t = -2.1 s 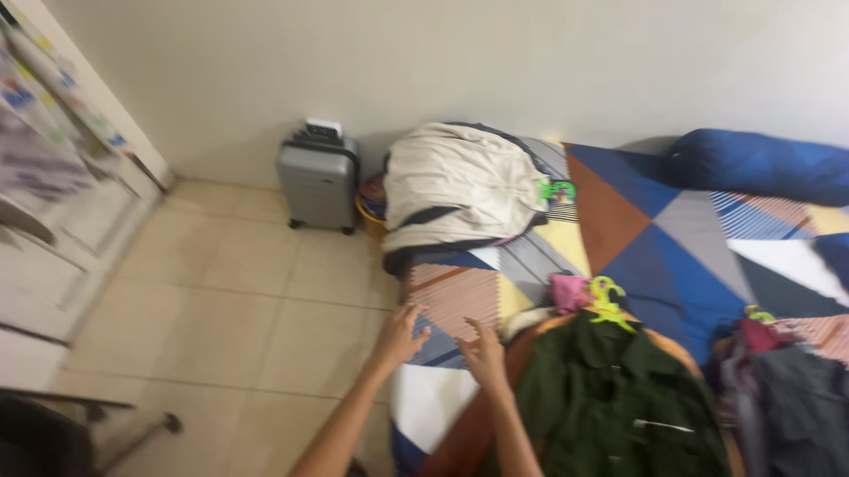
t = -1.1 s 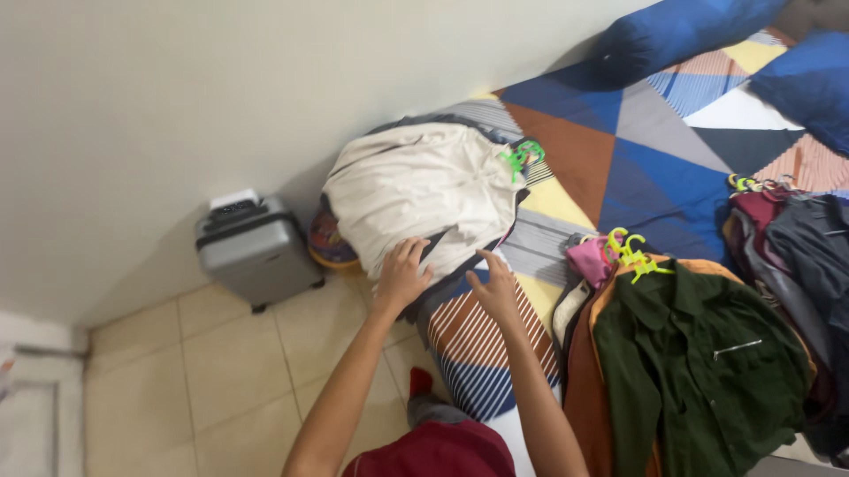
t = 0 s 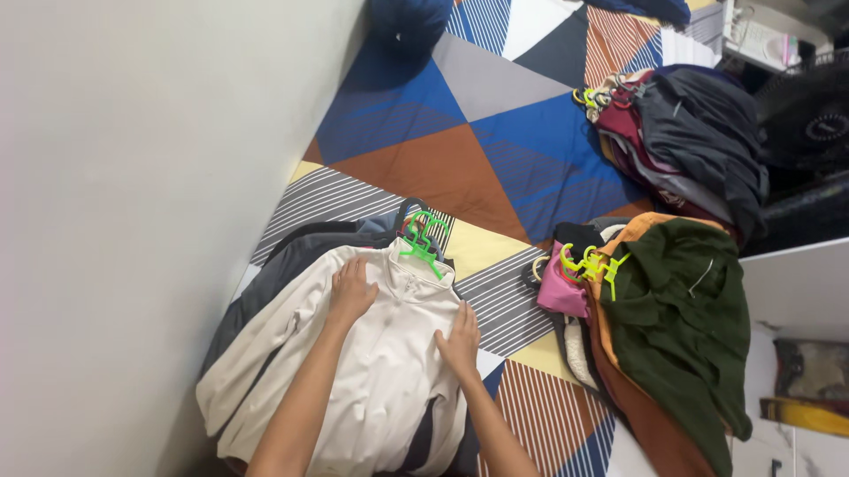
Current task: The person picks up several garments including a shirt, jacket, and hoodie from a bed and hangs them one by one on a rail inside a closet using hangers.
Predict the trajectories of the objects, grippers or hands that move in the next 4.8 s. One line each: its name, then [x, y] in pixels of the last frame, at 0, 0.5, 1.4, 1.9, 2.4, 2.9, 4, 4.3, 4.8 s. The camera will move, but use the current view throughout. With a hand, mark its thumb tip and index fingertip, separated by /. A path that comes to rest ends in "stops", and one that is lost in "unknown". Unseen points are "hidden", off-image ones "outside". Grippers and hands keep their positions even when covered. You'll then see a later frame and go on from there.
cream half-zip jacket on green hanger: [378, 351] [367, 373] outside outside outside outside outside outside outside
left hand: [376, 285]/[366, 258] [361, 288]/[356, 271] [374, 384]/[372, 374] outside outside outside outside outside outside
right hand: [437, 329]/[463, 301] [431, 336]/[446, 326] [479, 463]/[485, 460] outside outside outside outside outside outside

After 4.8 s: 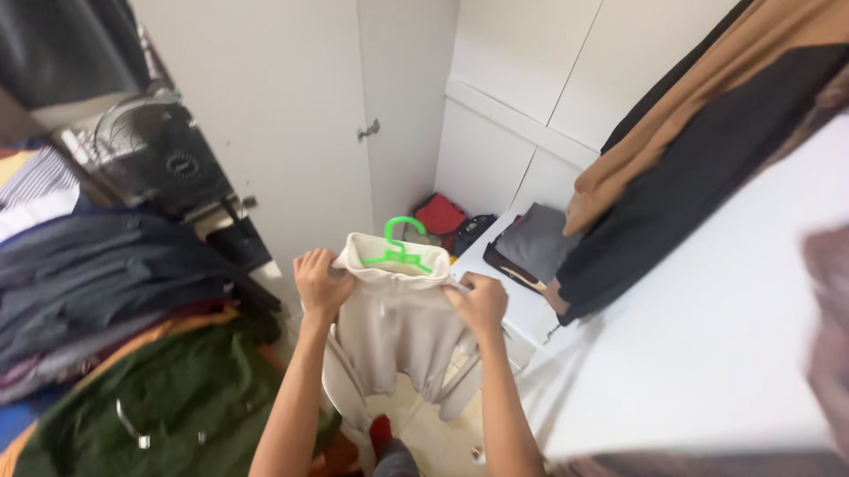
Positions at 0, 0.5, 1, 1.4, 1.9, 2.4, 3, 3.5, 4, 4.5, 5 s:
cream half-zip jacket on green hanger: [398, 331] [436, 232] [458, 207] [507, 181] [637, 120] [756, 14] outside [763, 26] [763, 26] [763, 26] [643, 67]
left hand: [347, 265]/[336, 263] [410, 186]/[400, 171] [451, 143]/[449, 137] [531, 122]/[530, 116] [720, 72]/[724, 63] outside outside outside [726, 159]/[758, 123] [594, 182]/[611, 165] [585, 175]/[596, 184]
right hand: [442, 291]/[458, 291] [484, 207]/[496, 210] [501, 185]/[509, 197] [547, 169]/[551, 180] [715, 82]/[725, 92] outside outside outside [731, 142]/[774, 109] [638, 189]/[659, 202] [604, 175]/[604, 185]

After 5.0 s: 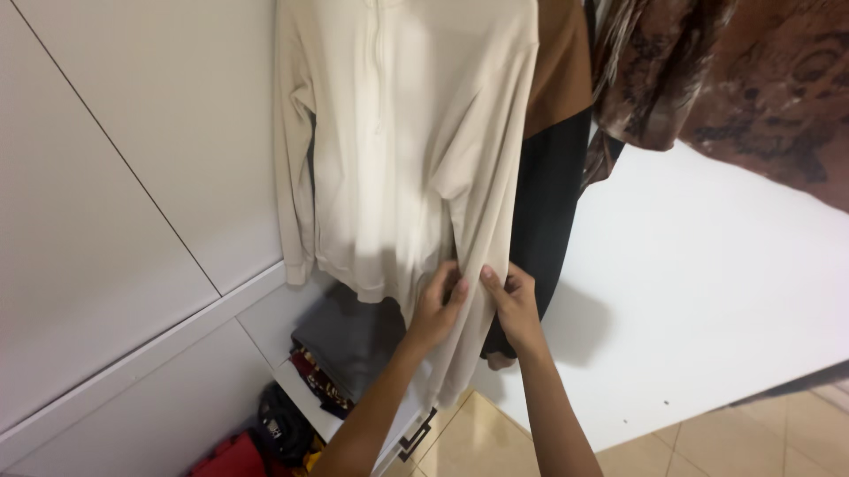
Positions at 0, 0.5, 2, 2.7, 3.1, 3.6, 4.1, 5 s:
cream half-zip jacket on green hanger: [398, 146] [378, 158] [370, 155] [394, 188] stops
left hand: [465, 282]/[466, 272] [464, 324]/[456, 324] [456, 348]/[441, 333] outside unknown
right hand: [487, 264]/[476, 266] [470, 297]/[462, 292] [473, 350]/[481, 352] outside/[207, 453] outside unknown

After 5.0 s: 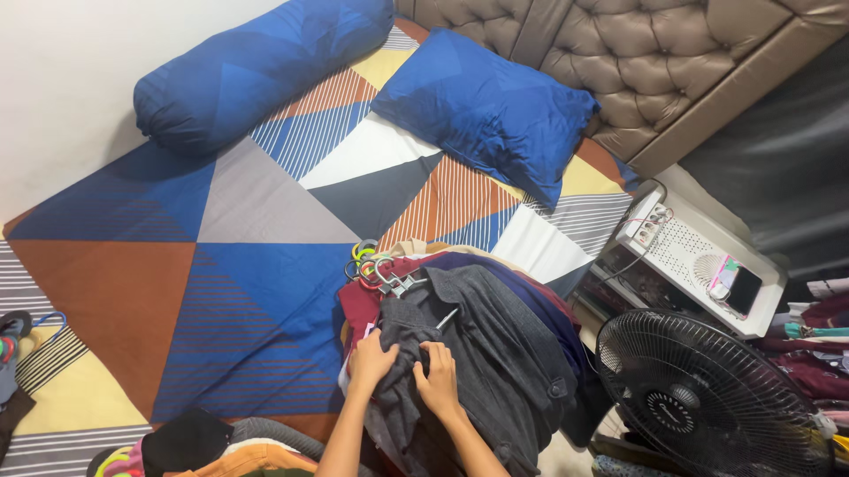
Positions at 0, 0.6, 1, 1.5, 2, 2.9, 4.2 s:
dark gray collared shirt on gray hanger: [471, 364] [511, 436] outside outside outside outside hidden
left hand: [396, 345]/[378, 331] [475, 402]/[464, 405] outside/[520, 456] outside outside outside unknown
right hand: [417, 363]/[422, 344] [469, 408]/[467, 390] outside/[534, 463] outside outside outside unknown

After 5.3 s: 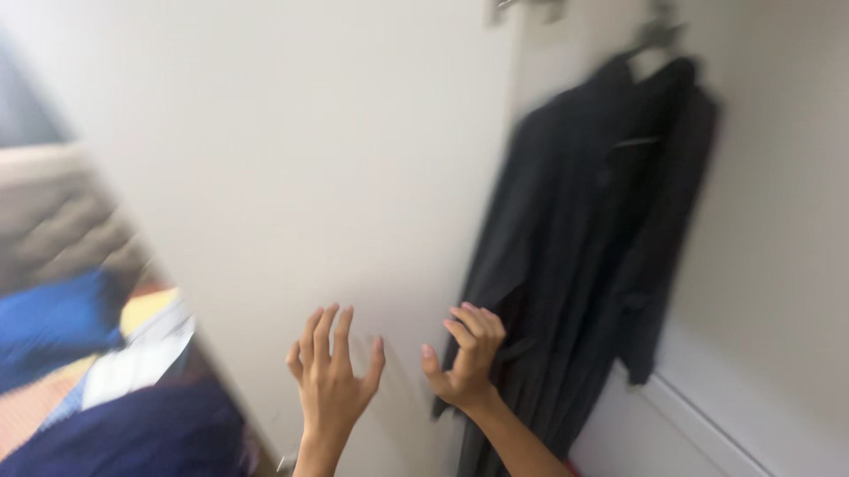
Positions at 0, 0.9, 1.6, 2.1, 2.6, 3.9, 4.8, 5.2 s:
navy sweater on dark hanger: [133, 435] [133, 435] [133, 435] [133, 435] [119, 434] outside outside outside
left hand: [375, 340]/[346, 310] outside outside outside outside [102, 465]/[116, 471] outside outside
right hand: [427, 343]/[446, 322] outside outside outside/[95, 471] outside [134, 461]/[129, 474] outside outside

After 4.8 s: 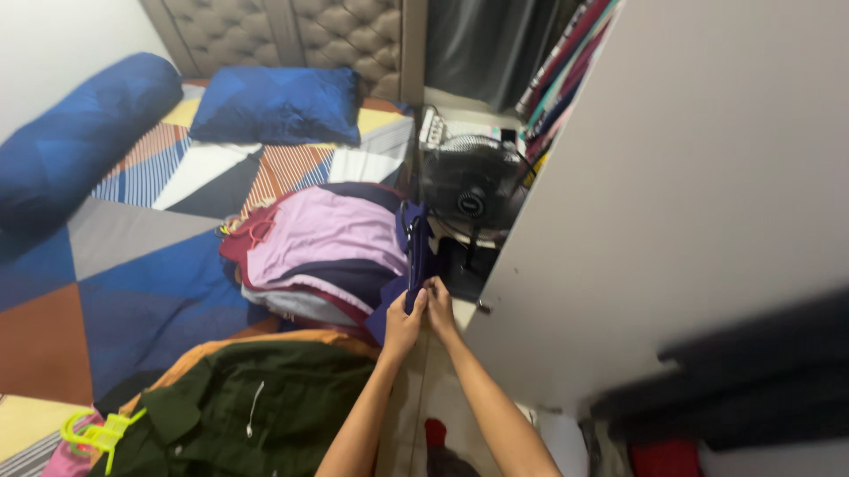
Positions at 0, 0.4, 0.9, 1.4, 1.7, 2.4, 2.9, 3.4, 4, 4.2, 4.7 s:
navy sweater on dark hanger: [409, 278] [453, 376] [503, 404] [686, 421] [802, 412] outside outside outside outside outside hidden
left hand: [424, 290]/[425, 296] [460, 376]/[444, 382] [567, 392]/[547, 387] [760, 377]/[712, 360] outside outside outside outside [543, 287]/[526, 254] [459, 324]/[436, 299] [386, 330]/[368, 315]
right hand: [428, 286]/[424, 287] [495, 323]/[503, 307] [654, 371]/[640, 381] outside outside outside outside outside [578, 281]/[592, 250] [490, 313]/[493, 283] [400, 325]/[399, 298]

